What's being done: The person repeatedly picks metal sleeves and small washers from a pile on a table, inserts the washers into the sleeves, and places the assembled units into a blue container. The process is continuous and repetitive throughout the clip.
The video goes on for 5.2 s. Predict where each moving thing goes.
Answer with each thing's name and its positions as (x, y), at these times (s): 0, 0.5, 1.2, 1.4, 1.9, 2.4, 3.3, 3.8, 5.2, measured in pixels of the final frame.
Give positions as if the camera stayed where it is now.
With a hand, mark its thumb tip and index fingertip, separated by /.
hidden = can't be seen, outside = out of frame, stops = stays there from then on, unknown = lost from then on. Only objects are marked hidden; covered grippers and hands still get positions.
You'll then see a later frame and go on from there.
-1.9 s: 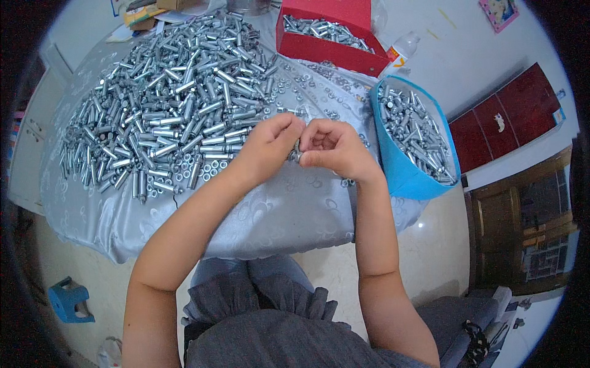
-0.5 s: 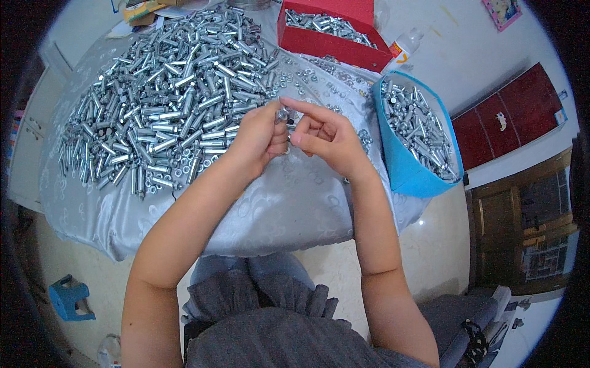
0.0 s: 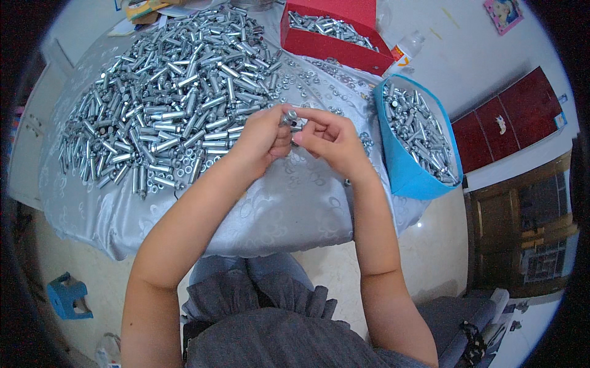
assembled silver expansion bolt: (289, 118) (291, 120) (284, 118) (287, 116) (294, 127) (300, 122) (319, 119) (329, 124) hidden
left hand: (287, 106)/(290, 117) (288, 108)/(293, 117) (281, 104)/(279, 117) (285, 106)/(287, 117) (294, 114)/(297, 125) (314, 124)/(309, 112) (311, 113)/(304, 133) (320, 117)/(307, 143) (157, 71)/(190, 61)
right hand: (297, 140)/(289, 112) (294, 134)/(289, 112) (303, 136)/(297, 109) (298, 134)/(294, 104) (299, 128)/(302, 126) (317, 107)/(310, 135) (331, 100)/(325, 129) (358, 88)/(342, 124) (325, 106)/(327, 117)

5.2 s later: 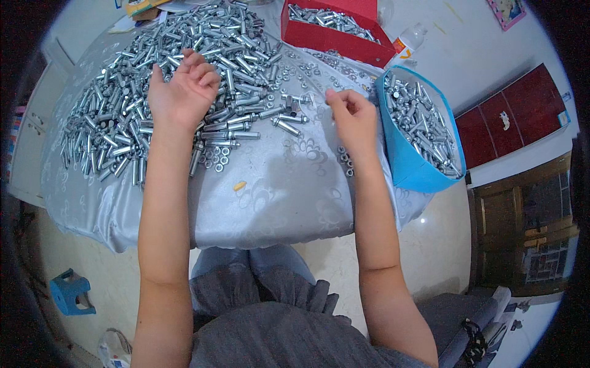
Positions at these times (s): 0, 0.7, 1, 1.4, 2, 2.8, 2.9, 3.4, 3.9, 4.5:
silver metal sleeve: hidden hidden hidden hidden (271, 52) (284, 73) (294, 86) (323, 93) (320, 97) (317, 99)
left hand: (158, 64)/(190, 53) (161, 68)/(189, 55) (165, 68)/(191, 56) (199, 69)/(230, 65) (241, 71)/(278, 77) (241, 69)/(268, 77) (249, 70)/(271, 81) (170, 75)/(164, 63) (174, 79)/(173, 48) (168, 75)/(178, 46)
right hand: (326, 97)/(328, 108) (338, 88)/(338, 100) (337, 89)/(337, 101) (308, 89)/(314, 84) (267, 58)/(269, 51) (285, 67)/(288, 68) (296, 82)/(296, 78) (328, 84)/(325, 81) (325, 87)/(320, 82) (322, 87)/(316, 84)

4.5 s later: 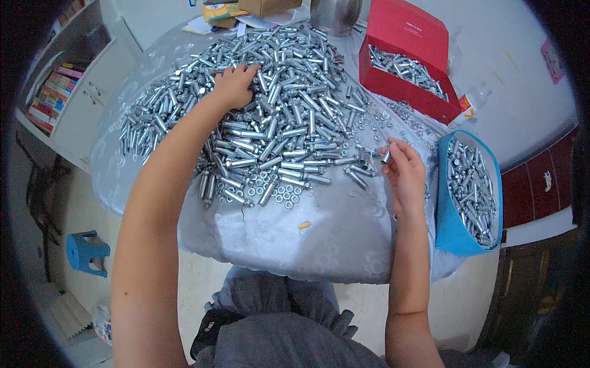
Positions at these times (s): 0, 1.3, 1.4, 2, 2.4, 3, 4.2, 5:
silver threaded bolt: hidden hidden hidden hidden hidden hidden (244, 63) (237, 25)
left hand: (245, 93)/(258, 66) (254, 68)/(255, 66) (253, 68)/(255, 66) (241, 69)/(245, 66) (238, 74)/(251, 64) (249, 70)/(254, 59) (234, 69)/(244, 62) (256, 36)/outside

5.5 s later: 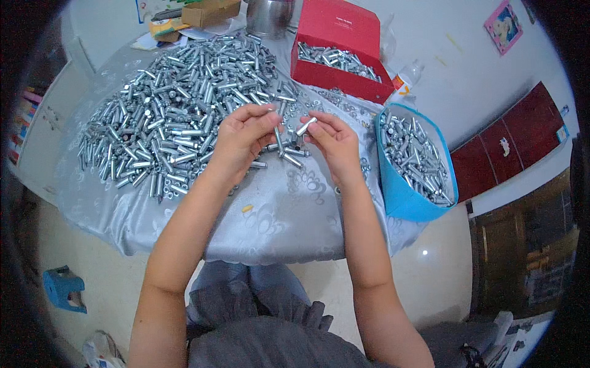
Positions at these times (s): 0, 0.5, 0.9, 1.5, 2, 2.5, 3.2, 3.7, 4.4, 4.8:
silver metal sleeve: (306, 126) (295, 132) (284, 139) (284, 137) (300, 136) (293, 132) (270, 131) hidden hidden hidden
silver threaded bolt: (278, 140) (287, 131) (281, 128) (282, 129) (293, 132) (285, 130) (273, 131) hidden hidden hidden
left hand: (270, 116)/(271, 110) (285, 125)/(287, 127) (277, 115)/(283, 111) (277, 114)/(281, 110) (294, 139)/(291, 136) (279, 121)/(279, 121) (273, 120)/(271, 140) (251, 98)/(247, 125) (267, 113)/(256, 134) (270, 116)/(258, 135)
right hand: (311, 125)/(309, 113) (295, 142)/(299, 127) (287, 150)/(289, 137) (286, 149)/(289, 135) (296, 142)/(301, 124) (306, 131)/(306, 127) (302, 138)/(305, 135) (299, 179)/(294, 168) (297, 177)/(292, 163) (293, 174)/(293, 165)

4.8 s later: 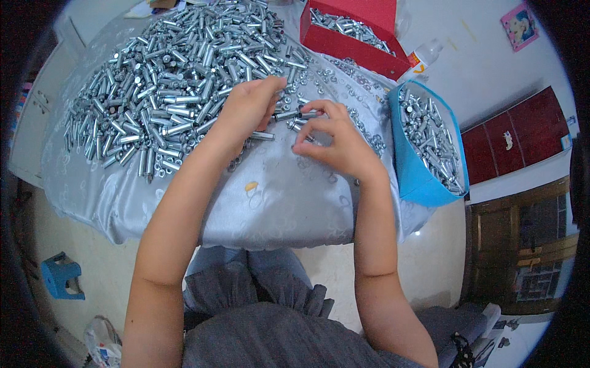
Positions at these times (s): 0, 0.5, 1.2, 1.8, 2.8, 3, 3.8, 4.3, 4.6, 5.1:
silver metal sleeve: hidden (296, 115) (291, 116) (279, 112) hidden hidden hidden hidden hidden hidden
silver threaded bolt: hidden (305, 114) (299, 116) (292, 111) (291, 99) (293, 99) (303, 106) stops
flat metal washer: (295, 147) (312, 114) (304, 115) hidden hidden hidden hidden hidden hidden hidden
small spring washer: hidden hidden hidden hidden (354, 112) (353, 113) (306, 105) (304, 112) (301, 109) (306, 108)
left hand: (283, 80)/(269, 102) (301, 104)/(291, 124) (300, 101)/(286, 124) (310, 110)/(301, 124) (290, 91)/(285, 107) (292, 93)/(286, 108) (303, 102)/(297, 116) (302, 102)/(293, 117) (300, 101)/(295, 116) (301, 105)/(298, 119)
right hand: (305, 148)/(306, 138) (315, 121)/(317, 110) (310, 120)/(311, 114) (309, 121)/(310, 113) (362, 111)/(364, 107) (355, 118)/(359, 116) (311, 110)/(308, 105) (310, 113)/(306, 106) (308, 111)/(305, 106) (322, 107)/(320, 102)

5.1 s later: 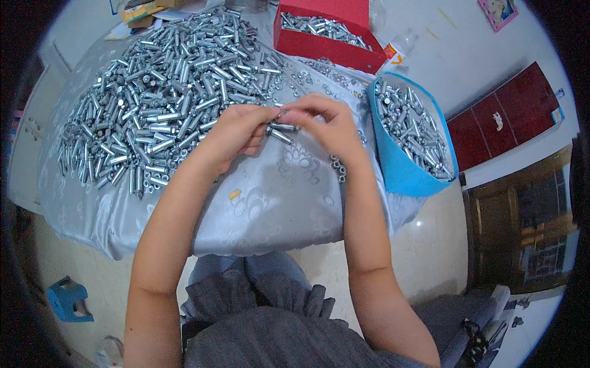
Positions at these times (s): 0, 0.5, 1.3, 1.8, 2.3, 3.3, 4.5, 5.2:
silver metal sleeve: hidden hidden hidden (269, 116) (266, 124) (269, 133) (262, 117) (260, 117)
silver threaded bolt: (277, 115) (273, 118) (272, 119) (275, 114) (273, 122) (274, 134) (266, 117) (265, 117)
flat metal washer: hidden hidden hidden hidden hidden (276, 134) (270, 117) hidden
silver hex nut: hidden (329, 110) (326, 111) (282, 113) (281, 120) (280, 134) (273, 116) (272, 116)
left hand: (275, 110)/(274, 125) (275, 108)/(281, 123) (275, 108)/(272, 126) (273, 108)/(273, 124) (275, 111)/(273, 128) (278, 98)/(280, 131) (264, 98)/(270, 117) (259, 95)/(264, 116)
right hand: (297, 110)/(295, 105) (338, 115)/(343, 112) (329, 114)/(334, 110) (290, 114)/(286, 106) (286, 121)/(281, 114) (282, 131)/(278, 112) (279, 124)/(276, 108) (273, 126)/(272, 112)

